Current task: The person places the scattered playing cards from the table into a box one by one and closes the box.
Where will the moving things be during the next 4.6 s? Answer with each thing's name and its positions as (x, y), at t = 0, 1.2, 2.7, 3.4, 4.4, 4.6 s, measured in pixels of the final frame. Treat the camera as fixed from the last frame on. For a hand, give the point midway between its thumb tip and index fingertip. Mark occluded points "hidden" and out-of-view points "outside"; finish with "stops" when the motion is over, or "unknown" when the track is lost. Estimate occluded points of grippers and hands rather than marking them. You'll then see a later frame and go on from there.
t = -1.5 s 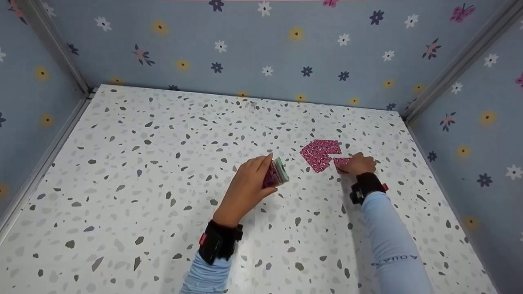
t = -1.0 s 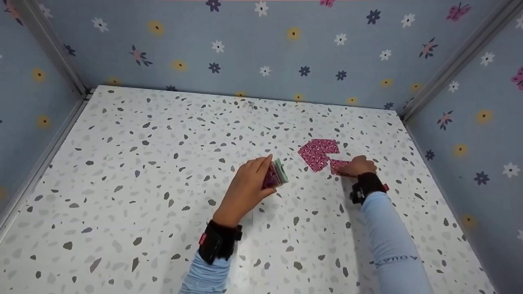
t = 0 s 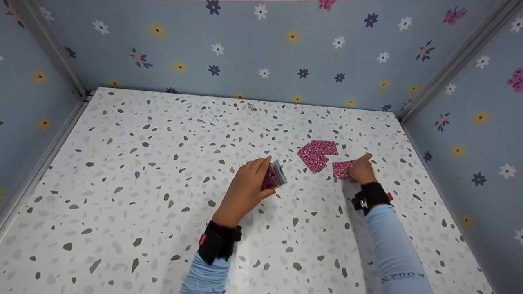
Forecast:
pink patterned playing card: (344, 170) (329, 159) (289, 169) (285, 170) hidden hidden
right hand: (355, 159) (334, 148) (297, 155) (288, 158) (295, 158) (303, 159)

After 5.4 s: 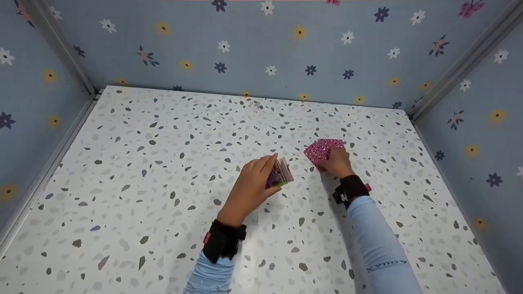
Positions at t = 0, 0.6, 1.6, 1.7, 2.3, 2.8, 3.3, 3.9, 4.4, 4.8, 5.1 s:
pink patterned playing card: (318, 157) (319, 159) (319, 160) (318, 160) (315, 152) (302, 164) (297, 172) (294, 175) (293, 175) (290, 174) (285, 172)
right hand: (318, 152) (318, 155) (320, 159) (319, 158) (318, 147) (305, 158) (299, 165) (296, 165) (292, 164) (284, 166) (283, 165)

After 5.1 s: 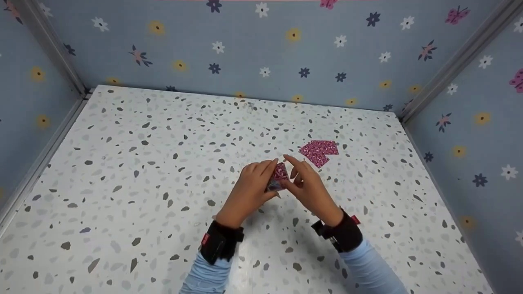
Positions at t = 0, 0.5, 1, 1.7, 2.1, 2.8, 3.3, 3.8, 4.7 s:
pink patterned playing card: (325, 147) (325, 147) (320, 146) (320, 148) (317, 150) (312, 152) (309, 153) (306, 159) (298, 170)
right hand: (278, 165) (292, 154) (311, 141) (309, 147) (306, 149) (302, 158) (300, 155) (301, 159) (304, 162)

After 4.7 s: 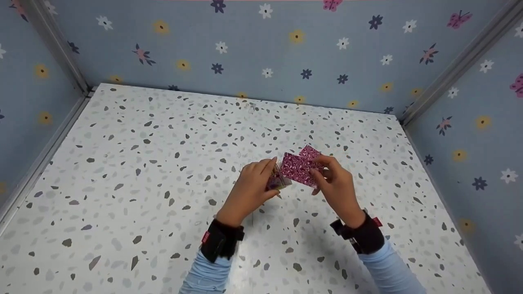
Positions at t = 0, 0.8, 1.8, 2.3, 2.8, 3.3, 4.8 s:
pink patterned playing card: (300, 170) (295, 177) (288, 178) hidden hidden hidden hidden
right hand: (306, 162) (299, 168) (286, 166) (298, 154) (312, 153) stops

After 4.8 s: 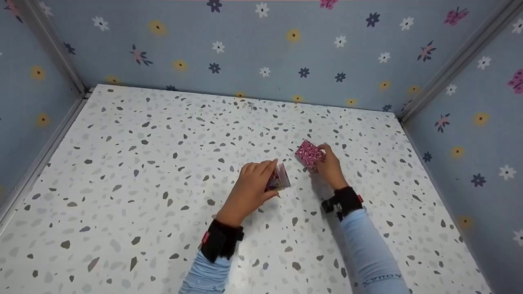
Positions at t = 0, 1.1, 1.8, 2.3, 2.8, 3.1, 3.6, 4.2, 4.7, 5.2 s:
shiny playing card box: (274, 178) (269, 170) (267, 171) (267, 171) (267, 172) (269, 172) stops
pink patterned playing card: (311, 154) (294, 161) (289, 167) (286, 167) (285, 165) (280, 166) hidden hidden hidden hidden
left hand: (272, 173) (266, 164) (267, 163) (268, 165) stops
right hand: (311, 150) (298, 152) (294, 156) (289, 156) (287, 153) (281, 153) (277, 152) (275, 156) (278, 155) (282, 153)

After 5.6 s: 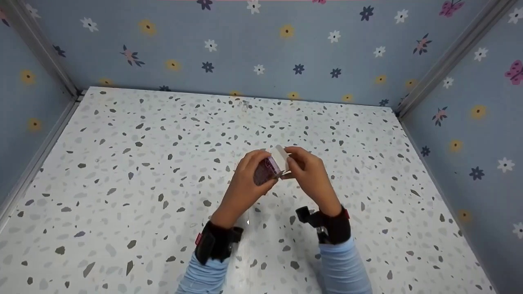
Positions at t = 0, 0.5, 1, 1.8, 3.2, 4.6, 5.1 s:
right hand: (278, 152) (277, 152) (274, 153) (273, 153) (267, 157) (261, 157) (261, 157)

